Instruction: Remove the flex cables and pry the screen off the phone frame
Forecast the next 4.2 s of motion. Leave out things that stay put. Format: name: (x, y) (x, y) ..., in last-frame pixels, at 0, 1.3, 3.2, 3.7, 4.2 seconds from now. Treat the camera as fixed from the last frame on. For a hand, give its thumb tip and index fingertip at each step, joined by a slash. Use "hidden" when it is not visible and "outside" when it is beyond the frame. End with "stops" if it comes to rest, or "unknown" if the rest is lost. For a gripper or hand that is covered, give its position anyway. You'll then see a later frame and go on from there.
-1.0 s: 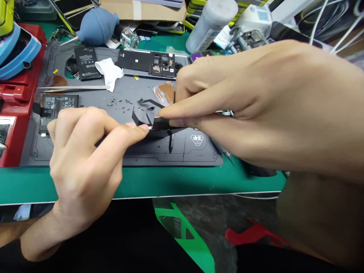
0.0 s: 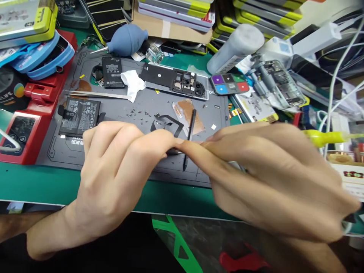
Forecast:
silver-edged phone frame with screen: (162, 148) (127, 148) (115, 146) (108, 148) (125, 147)
thin black pry card: hidden (156, 147) hidden hidden (165, 148)
left hand: (156, 153)/(170, 142) (86, 153)/(100, 153) (87, 155)/(99, 143) (91, 154)/(99, 141) (82, 166)/(100, 148)

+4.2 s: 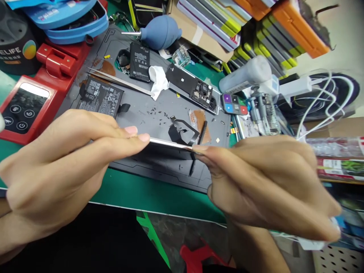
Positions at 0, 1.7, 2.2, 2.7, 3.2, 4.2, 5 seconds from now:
silver-edged phone frame with screen: (160, 143) (155, 152) (152, 145) (154, 144) (154, 149) (154, 145) (154, 144)
thin black pry card: (194, 151) (188, 157) (188, 154) (188, 149) stops
left hand: (119, 158)/(144, 140) (100, 152)/(138, 148) (95, 165)/(124, 135) (110, 145)/(134, 143) (114, 146)/(128, 148) (106, 145)/(130, 145) (114, 143)/(138, 144)
right hand: (205, 153)/(190, 152) (211, 162)/(202, 165) unknown

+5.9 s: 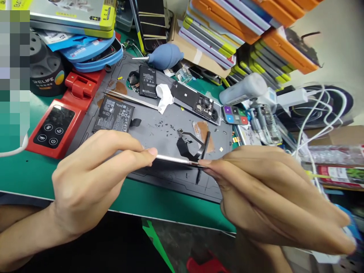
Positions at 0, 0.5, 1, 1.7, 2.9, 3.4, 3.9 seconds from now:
silver-edged phone frame with screen: (167, 159) (168, 156) (167, 163) (167, 161) (177, 158) (172, 162) (170, 161)
thin black pry card: (196, 165) (193, 160) (197, 168) hidden (199, 157) (197, 166) (194, 167)
left hand: (136, 157)/(153, 162) (135, 154)/(151, 158) (134, 158)/(149, 164) (138, 157)/(150, 162) (177, 241)/(158, 198) (144, 151)/(156, 158) (139, 154)/(153, 159)
right hand: (210, 165)/(201, 162) (204, 160)/(202, 165) (214, 182)/(197, 174) unknown

